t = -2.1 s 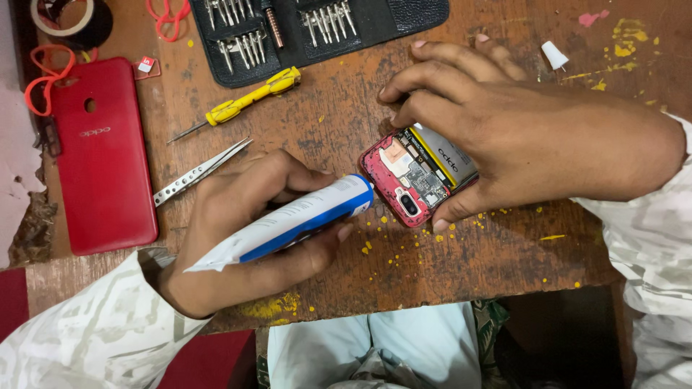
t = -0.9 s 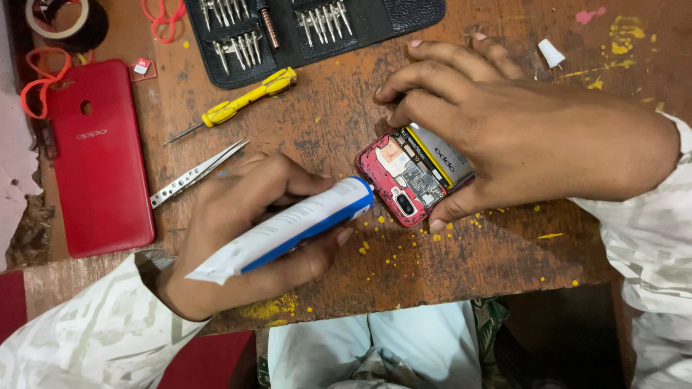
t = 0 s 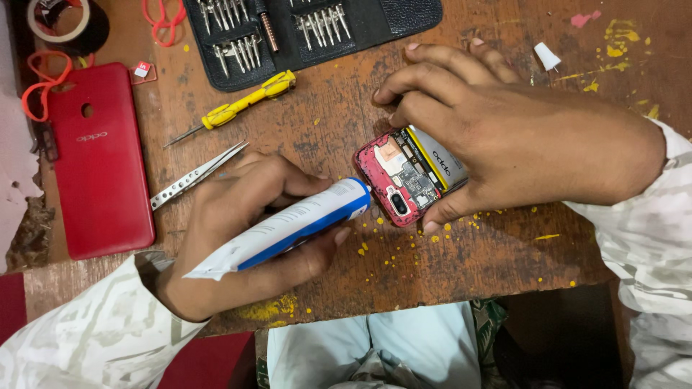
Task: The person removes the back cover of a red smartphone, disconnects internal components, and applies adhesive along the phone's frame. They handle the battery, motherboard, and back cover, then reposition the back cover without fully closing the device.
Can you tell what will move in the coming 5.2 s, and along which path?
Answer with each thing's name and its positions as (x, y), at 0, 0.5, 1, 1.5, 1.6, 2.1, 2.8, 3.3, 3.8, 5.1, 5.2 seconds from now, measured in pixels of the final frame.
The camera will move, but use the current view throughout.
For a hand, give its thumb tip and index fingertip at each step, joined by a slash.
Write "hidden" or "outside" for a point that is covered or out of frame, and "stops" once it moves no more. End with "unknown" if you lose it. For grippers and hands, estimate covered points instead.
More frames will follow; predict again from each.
white and blue glue tube: (288, 227) (291, 235) (295, 243) (306, 246) (302, 232) (301, 287) (318, 283) (321, 283) (326, 294) (288, 301) (282, 301)
left hand: (322, 248)/(320, 200) (332, 254)/(328, 207) (333, 260)/(328, 214) (328, 270)/(334, 219) (327, 264)/(330, 215) (338, 286)/(327, 241) (361, 280)/(329, 254) (363, 282)/(337, 248) (361, 296)/(343, 264) (342, 287)/(308, 258) (335, 287)/(303, 256)
right hand: (439, 230)/(395, 118) (433, 235)/(392, 107) (433, 239)/(392, 112) (438, 238)/(394, 115) (440, 236)/(394, 117) (454, 224)/(397, 134) (451, 225)/(391, 137) (448, 228)/(393, 137) (448, 228)/(396, 139) (471, 208)/(418, 117) (466, 206)/(427, 110)

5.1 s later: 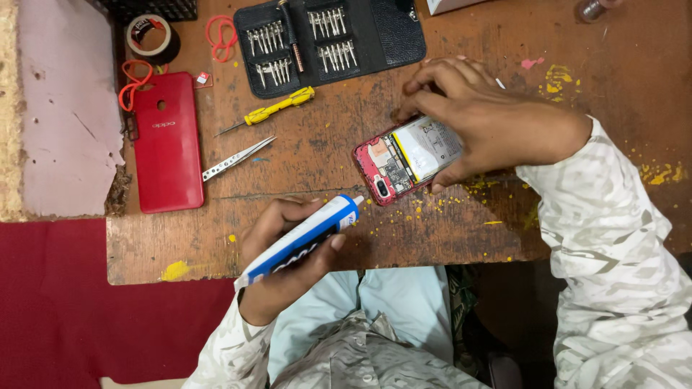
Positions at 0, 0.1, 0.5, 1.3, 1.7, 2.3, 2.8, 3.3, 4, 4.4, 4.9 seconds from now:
white and blue glue tube: (299, 240) (295, 240) (320, 246) (302, 203) (302, 203) (306, 207) (310, 210) (310, 213) (317, 218) (309, 213) (312, 214)
opened red smartphone: (417, 151) (418, 150) (423, 146) (420, 184) stops
left hand: (339, 235)/(317, 210) (334, 234)/(313, 208) (350, 232)/(324, 210) (336, 196)/(312, 179) (336, 196)/(313, 177) (337, 200)/(316, 183) (341, 201)/(318, 186) (342, 207)/(320, 192) (352, 215)/(330, 198) (341, 207)/(323, 191) (345, 211)/(324, 194)
right hand: (442, 190)/(402, 118) (439, 189)/(410, 114) (417, 194)/(433, 107) (404, 120)/(384, 88) (424, 131)/(384, 130) (418, 137)/(385, 133) (413, 140)/(386, 134) (410, 144)/(386, 135) stops

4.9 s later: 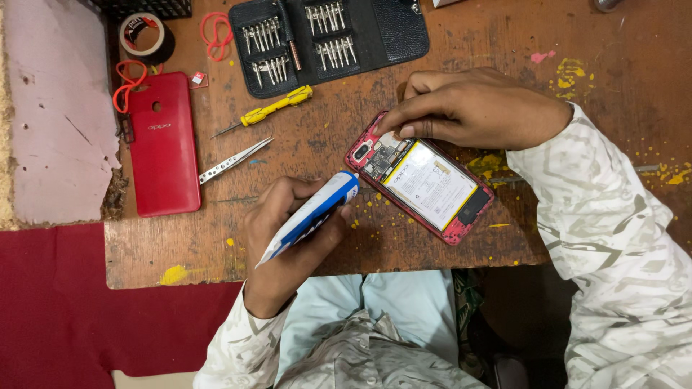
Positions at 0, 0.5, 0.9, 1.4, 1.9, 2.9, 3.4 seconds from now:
white and blue glue tube: (309, 215) (322, 223) (320, 221) (316, 217) (324, 223) (316, 220) (326, 230)
left hand: (343, 210)/(321, 194) (354, 226)/(334, 200) (353, 223)/(331, 200) (349, 214)/(329, 193) (353, 228)/(335, 200) (349, 223)/(330, 196) (356, 233)/(340, 200)

